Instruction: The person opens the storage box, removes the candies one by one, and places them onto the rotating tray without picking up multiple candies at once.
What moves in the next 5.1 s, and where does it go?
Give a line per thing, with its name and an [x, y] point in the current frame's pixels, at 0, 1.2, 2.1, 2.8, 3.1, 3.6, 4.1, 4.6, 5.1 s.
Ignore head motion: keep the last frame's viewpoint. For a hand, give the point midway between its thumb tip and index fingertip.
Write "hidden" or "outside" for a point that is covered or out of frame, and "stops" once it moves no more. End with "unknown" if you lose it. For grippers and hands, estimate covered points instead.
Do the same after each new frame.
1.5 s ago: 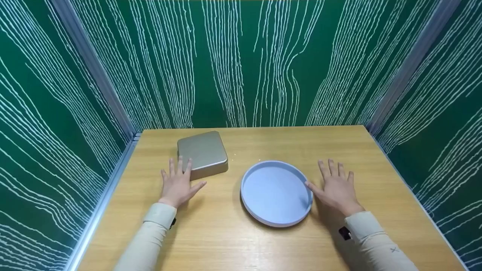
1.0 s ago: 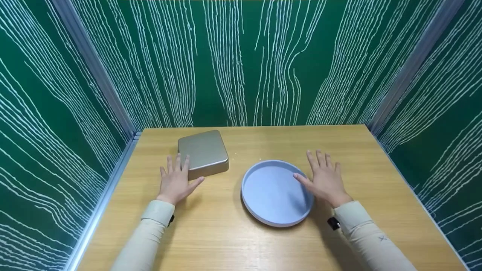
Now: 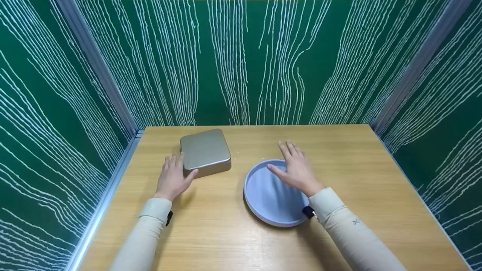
square metal tin lid: [205, 148] [205, 148] [205, 148] [205, 148] [205, 148] [206, 150] [208, 155] [208, 161] [206, 167]
square metal tin box: [208, 161] [208, 161] [208, 161] [208, 161] [207, 160] [208, 162] [209, 167] [208, 173] [207, 178]
left hand: [199, 160] [197, 155] [195, 155] [195, 159] [196, 164] [198, 165] [197, 167] [195, 175] [194, 178]
right hand: [283, 152] [260, 145] [242, 145] [239, 153] [236, 156] [237, 160] [239, 168] [238, 176] [237, 184]

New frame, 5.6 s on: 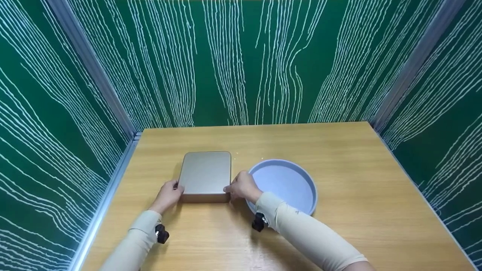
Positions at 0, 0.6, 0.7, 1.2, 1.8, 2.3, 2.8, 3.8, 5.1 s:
square metal tin lid: [206, 172] [205, 172] [205, 173] [206, 172] [208, 174] [212, 178] stops
square metal tin box: [206, 184] [205, 184] [206, 183] [207, 183] [208, 183] [212, 188] [214, 189] stops
left hand: [193, 184] [200, 183] [201, 183] [201, 182] [203, 184] [207, 189] [208, 192] stops
right hand: [236, 189] [238, 165] [237, 159] [237, 155] [237, 158] [239, 162] [238, 166] [239, 167] [239, 162]

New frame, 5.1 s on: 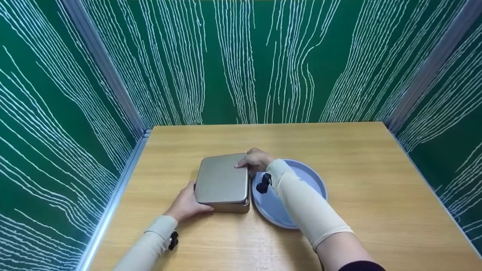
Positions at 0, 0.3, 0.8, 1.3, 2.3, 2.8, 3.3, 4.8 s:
square metal tin lid: [222, 178] [221, 174] [227, 163] [238, 149] [286, 138] [312, 136] [337, 140] [356, 163]
left hand: [217, 192] [218, 193] [217, 194] [217, 195] [218, 195] [220, 191] [212, 184] [210, 185]
right hand: [248, 162] [243, 158] [252, 149] [264, 140] [312, 135] [339, 135] [365, 141] [395, 171]

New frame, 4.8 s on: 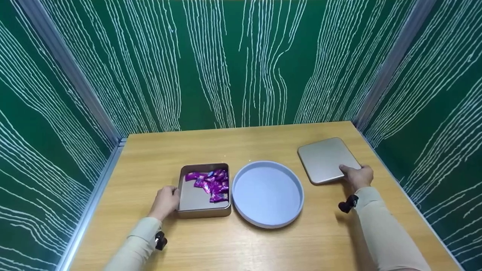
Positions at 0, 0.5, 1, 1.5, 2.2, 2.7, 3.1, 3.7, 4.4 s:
left hand: [190, 191] [188, 192] [188, 192] [187, 185] [190, 171] [205, 173] [216, 179] [227, 189] [230, 197]
right hand: [363, 165] [359, 175] [358, 172] [344, 161] [325, 170] [314, 184] [309, 189] [308, 193] [309, 193]

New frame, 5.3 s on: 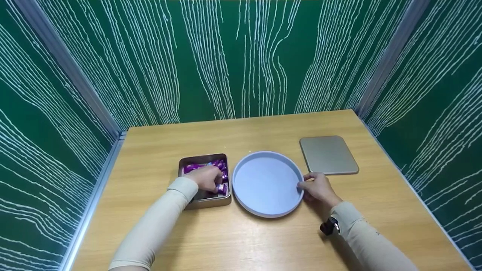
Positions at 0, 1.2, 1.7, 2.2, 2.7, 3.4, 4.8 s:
purple wrapped candy: [221, 189] [252, 168] [264, 175] [268, 182] [268, 186] stops
left hand: [227, 187] [260, 169] [271, 175] [274, 181] [274, 185] [263, 166] [224, 184]

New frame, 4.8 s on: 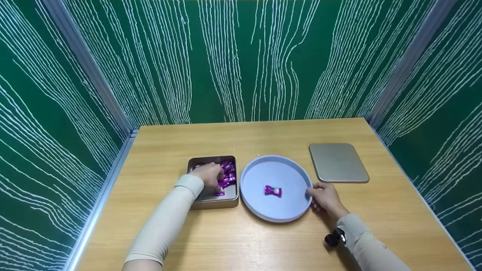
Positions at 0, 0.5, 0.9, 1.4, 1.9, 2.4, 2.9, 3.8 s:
purple wrapped candy: [220, 189] [218, 189] [218, 185] [224, 173] [241, 170] [257, 180] [261, 190] [260, 190]
left hand: [231, 186] [227, 185] [227, 182] [233, 173] [252, 168] [268, 177] [272, 185] [266, 169]

